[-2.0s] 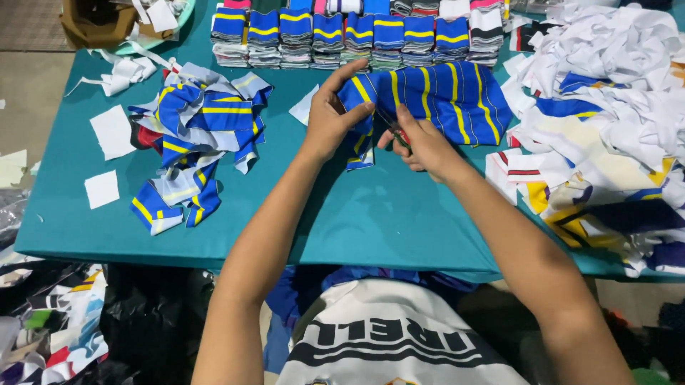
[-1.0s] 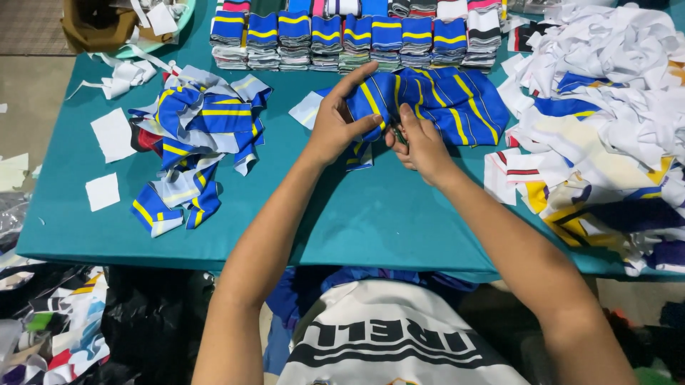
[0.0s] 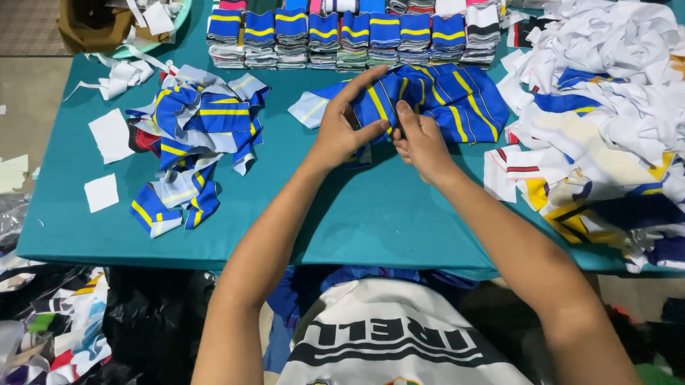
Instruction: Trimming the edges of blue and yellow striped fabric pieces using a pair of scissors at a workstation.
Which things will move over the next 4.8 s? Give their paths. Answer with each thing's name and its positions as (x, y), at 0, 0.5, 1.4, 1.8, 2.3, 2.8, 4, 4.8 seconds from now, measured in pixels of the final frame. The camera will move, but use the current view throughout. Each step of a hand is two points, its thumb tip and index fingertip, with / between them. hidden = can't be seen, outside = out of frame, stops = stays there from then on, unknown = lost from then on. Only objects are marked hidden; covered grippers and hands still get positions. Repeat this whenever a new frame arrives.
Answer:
blue and yellow striped fabric: (426, 102) (427, 101) (428, 100) (430, 100) (430, 100) (404, 103) (412, 106) (411, 110)
red-handled snip scissors: (397, 123) (401, 121) (402, 120) (405, 119) (402, 116) (445, 92) (463, 81) (441, 98)
left hand: (389, 121)/(384, 69) (392, 128)/(389, 72) (395, 133)/(392, 74) (396, 141)/(397, 76) (397, 135)/(394, 74) (331, 76)/(335, 56) (359, 92)/(365, 71) (363, 107)/(368, 79)
right hand: (400, 104)/(398, 138) (401, 102)/(399, 135) (400, 103)/(398, 132) (404, 100)/(405, 133) (406, 97)/(407, 131) (437, 98)/(445, 84) (454, 72)/(463, 61) (432, 90)/(433, 88)

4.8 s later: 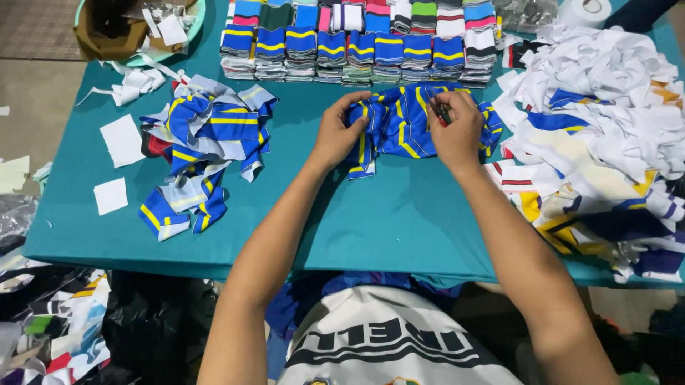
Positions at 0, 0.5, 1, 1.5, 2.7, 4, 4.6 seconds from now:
blue and yellow striped fabric: (412, 123) (403, 118) (402, 104) (402, 104) (419, 113) stops
red-handled snip scissors: (441, 112) (429, 117) (414, 133) (447, 113) (396, 140) stops
left hand: (366, 119)/(372, 93) (368, 107)/(369, 78) (348, 98)/(333, 62) (373, 113)/(357, 70) (384, 128)/(375, 77) (381, 120)/(376, 94) (382, 129)/(384, 104)
right hand: (433, 105)/(433, 103) (412, 112)/(407, 117) (398, 143)/(415, 119) (424, 103)/(437, 92) (397, 118)/(391, 148) (394, 120)/(390, 150) (398, 119)/(387, 153)

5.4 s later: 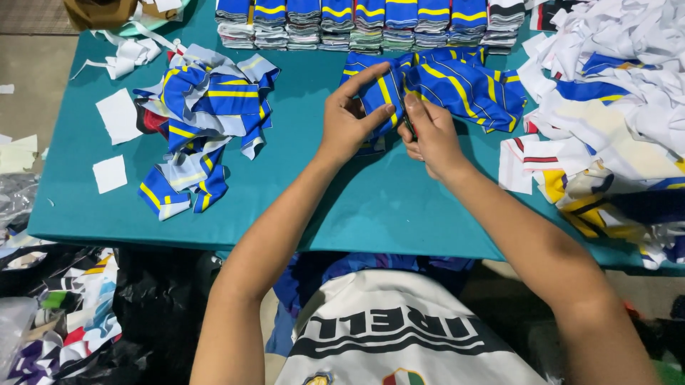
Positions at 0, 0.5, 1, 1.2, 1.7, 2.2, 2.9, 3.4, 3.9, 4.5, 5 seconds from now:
blue and yellow striped fabric: (436, 88) (437, 84) (436, 84) (439, 84) (440, 85) (443, 84) (445, 83) (445, 84) (447, 84) (449, 84) (413, 84)
red-handled snip scissors: (407, 118) (406, 115) (410, 113) (413, 111) (416, 114) (420, 114) (424, 115) (423, 115) (427, 112) (428, 111) (452, 94)
left hand: (393, 105)/(387, 68) (396, 105)/(390, 68) (401, 111)/(392, 65) (405, 117)/(395, 62) (408, 120)/(393, 58) (411, 126)/(398, 60) (413, 127)/(398, 59) (414, 129)/(399, 59) (416, 137)/(407, 66) (418, 141)/(409, 68) (327, 62)/(334, 47)
right hand: (406, 99)/(406, 119) (408, 95)/(403, 114) (411, 94)/(406, 117) (413, 92)/(410, 118) (415, 91)/(410, 115) (419, 88)/(414, 110) (423, 87)/(411, 106) (424, 87)/(408, 99) (428, 83)/(414, 100) (428, 82)/(418, 107) (446, 97)/(448, 84)

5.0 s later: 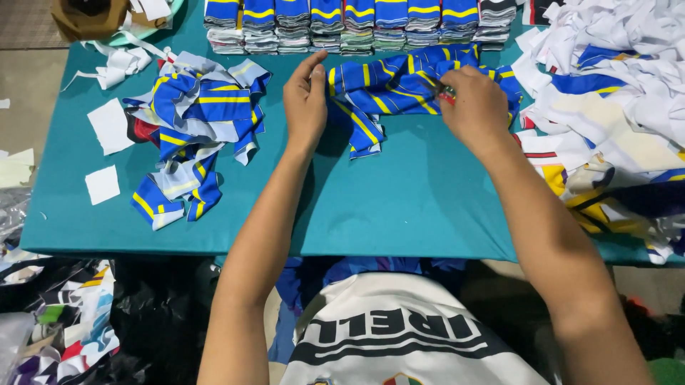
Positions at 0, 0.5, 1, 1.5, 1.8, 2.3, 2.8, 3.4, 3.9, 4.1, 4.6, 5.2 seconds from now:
blue and yellow striped fabric: (407, 86) (396, 80) (402, 80) (428, 83) (428, 84) (430, 84) (433, 84) stops
red-handled snip scissors: (446, 94) (472, 72) (437, 92) (397, 115) (397, 112) (399, 113) (401, 112) (400, 112) (402, 111) stops
left hand: (318, 67)/(325, 52) (354, 100)/(348, 64) (355, 79)/(351, 47) (383, 109)/(377, 54) (389, 114)/(383, 59) (389, 114)/(382, 58) (393, 123)/(392, 62) (389, 109)/(387, 65) (393, 116)/(383, 60) (397, 120)/(388, 64) (398, 124)/(385, 57) (392, 106)/(388, 64)
right hand: (441, 97)/(442, 84) (438, 68)/(467, 41) (436, 61)/(434, 76) (401, 86)/(399, 128) (399, 89)/(398, 130) (401, 89)/(403, 130) (402, 88)/(406, 128) (402, 87)/(402, 128) (404, 88)/(404, 128) (405, 88)/(405, 126) stops

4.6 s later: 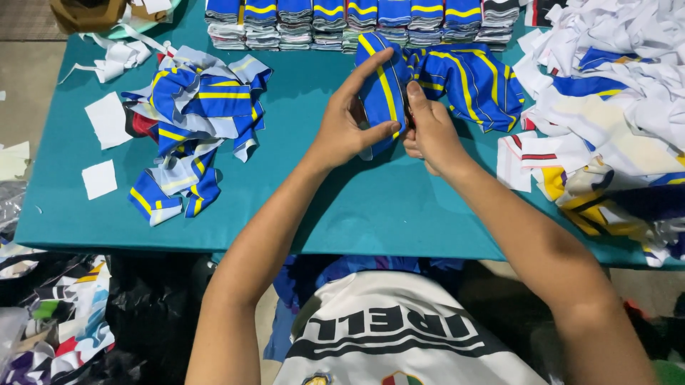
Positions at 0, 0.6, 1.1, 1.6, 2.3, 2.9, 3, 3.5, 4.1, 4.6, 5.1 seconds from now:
left hand: (400, 122)/(388, 54) (394, 104)/(391, 62) (399, 112)/(385, 57) (403, 115)/(380, 50) (383, 93)/(381, 73) (395, 109)/(387, 69) (394, 109)/(386, 67) (401, 117)/(389, 66) (405, 121)/(389, 61) (409, 128)/(396, 64) (412, 132)/(401, 67)

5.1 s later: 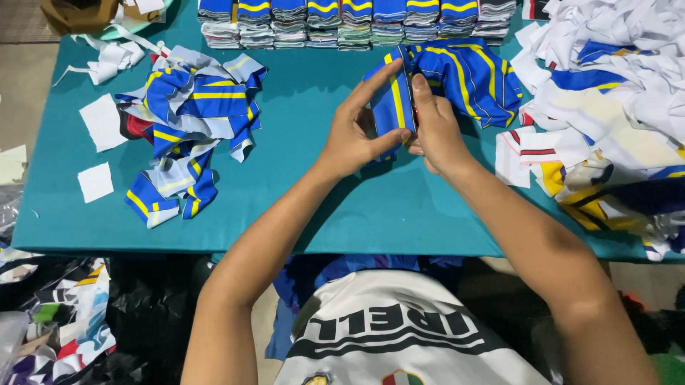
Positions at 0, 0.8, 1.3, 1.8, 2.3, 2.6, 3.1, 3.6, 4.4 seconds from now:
blue and yellow striped fabric: (442, 80) (441, 80) (452, 81) (455, 81) (456, 81) (457, 80) (461, 74) (473, 87) (464, 87)
red-handled snip scissors: (414, 105) (412, 108) (425, 101) (427, 99) (429, 95) (429, 86) (421, 89) (426, 99) (435, 113)
left hand: (409, 129)/(397, 64) (409, 129)/(392, 60) (418, 140)/(410, 69) (419, 141)/(411, 72) (420, 147)/(413, 76) (417, 146)/(415, 78) (384, 105)/(374, 67) (408, 84)/(403, 84) (427, 75)/(412, 72)
right hand: (416, 77)/(407, 111) (412, 80)/(405, 114) (432, 68)/(409, 72) (433, 67)/(417, 104) (435, 64)/(425, 110) (437, 63)/(431, 111) (407, 89)/(412, 76) (394, 75)/(396, 60) (334, 128)/(338, 127)

